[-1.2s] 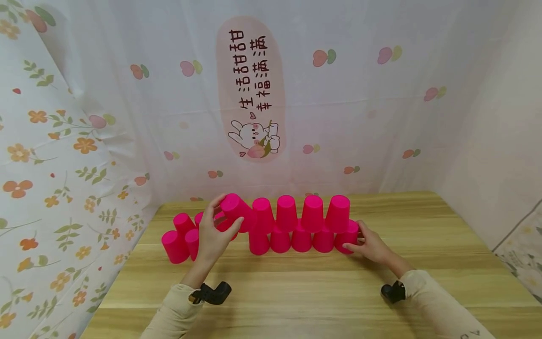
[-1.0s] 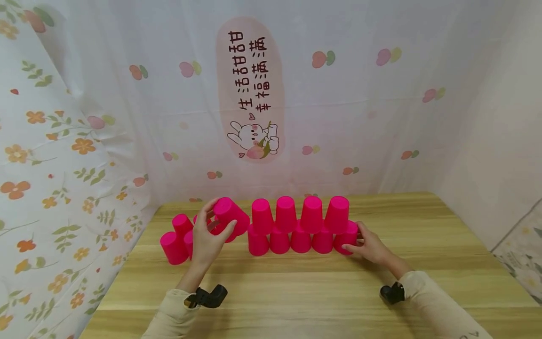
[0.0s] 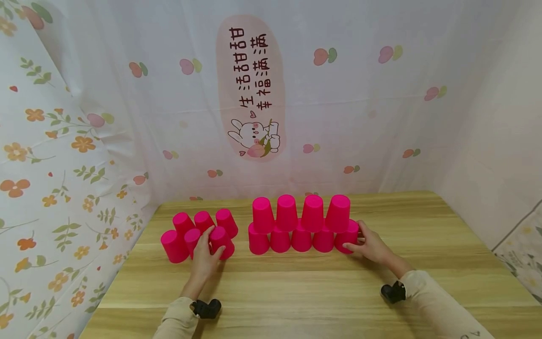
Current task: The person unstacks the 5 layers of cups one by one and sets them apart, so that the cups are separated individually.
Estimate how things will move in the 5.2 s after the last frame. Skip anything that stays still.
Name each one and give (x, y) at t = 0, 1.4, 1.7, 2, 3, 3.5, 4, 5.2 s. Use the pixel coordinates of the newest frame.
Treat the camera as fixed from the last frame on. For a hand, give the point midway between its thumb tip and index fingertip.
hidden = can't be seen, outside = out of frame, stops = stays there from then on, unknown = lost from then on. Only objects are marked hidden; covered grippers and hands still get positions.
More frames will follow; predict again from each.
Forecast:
pink plastic cup: (263, 215) (263, 215) (263, 215) (264, 214) (252, 213) (200, 222) (160, 243) (164, 269)
left hand: (220, 238) (248, 202) (265, 206) (266, 207) (252, 205) (198, 215) (156, 237) (159, 261)

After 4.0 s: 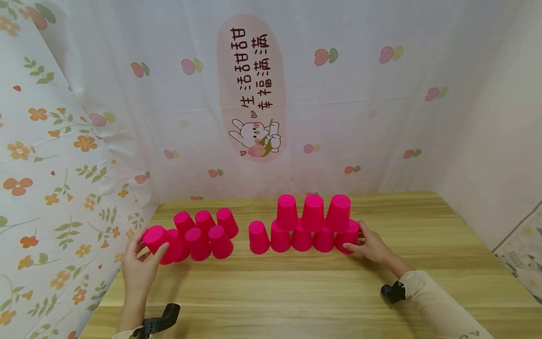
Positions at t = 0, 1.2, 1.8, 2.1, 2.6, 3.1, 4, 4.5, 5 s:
pink plastic cup: (161, 242) (164, 267) stops
pink plastic cup: (287, 212) (287, 212) (287, 212) (287, 212) (287, 212) (287, 212) (288, 212) (272, 212) (242, 232)
left hand: (157, 236) (160, 260) (158, 250) (176, 231) (229, 208) (280, 202) (289, 204) (272, 205) (242, 225)

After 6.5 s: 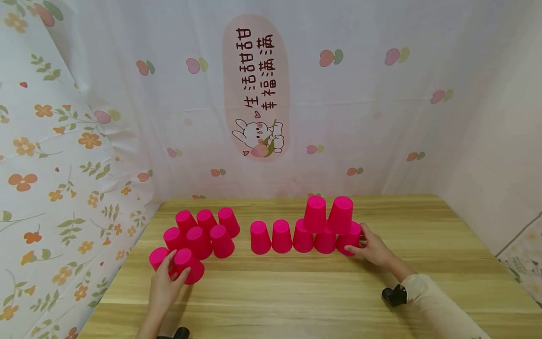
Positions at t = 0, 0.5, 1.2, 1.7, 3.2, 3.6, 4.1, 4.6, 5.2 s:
pink plastic cup: (315, 214) (315, 214) (315, 214) (315, 214) (316, 214) (310, 215) (279, 222) (245, 236) (218, 259)
left hand: (184, 261) (185, 260) (212, 235) (267, 211) (322, 206) (317, 206) (283, 214) (248, 228) (219, 252)

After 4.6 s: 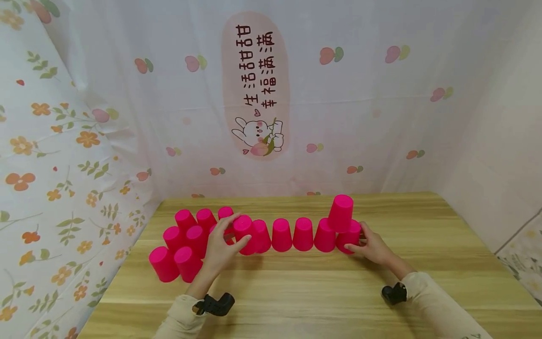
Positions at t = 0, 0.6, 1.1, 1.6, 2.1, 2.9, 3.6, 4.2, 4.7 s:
pink plastic cup: (246, 234) (219, 258) (217, 261) (218, 262) (224, 264) stops
left hand: (248, 227) (219, 251) (214, 254) (214, 254) (220, 244) (299, 225) (344, 212) (350, 203) (342, 199)

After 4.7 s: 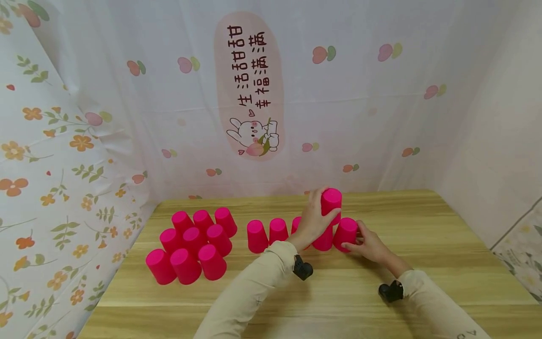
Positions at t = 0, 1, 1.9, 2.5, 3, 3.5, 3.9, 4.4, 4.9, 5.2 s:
pink plastic cup: (331, 206) (263, 197) (248, 218) stops
pink plastic cup: (257, 236) (257, 236) (257, 236) (257, 236) (257, 236) (257, 237) (257, 237) (243, 239) stops
left hand: (337, 198) (269, 190) (250, 213) (249, 215) (254, 208) (262, 225) (261, 228) (248, 228) (245, 232) (245, 232)

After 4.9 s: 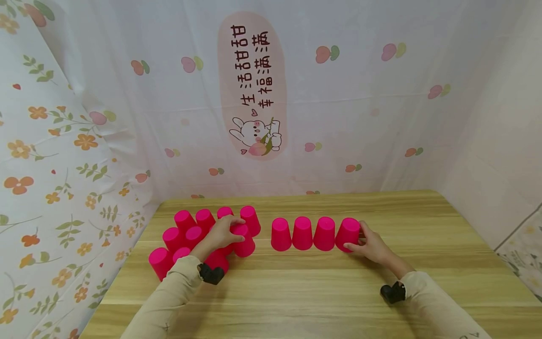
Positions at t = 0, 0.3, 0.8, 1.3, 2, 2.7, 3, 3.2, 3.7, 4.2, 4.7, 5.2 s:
pink plastic cup: (281, 234) (281, 234) (281, 234) (281, 234) (281, 236) (250, 254) (244, 260) (243, 262) (243, 261) stops
left hand: (247, 231) (247, 231) (260, 217) (283, 220) (287, 227) (256, 245) (248, 251) (248, 253) (251, 249) (278, 227) (308, 217) (308, 225)

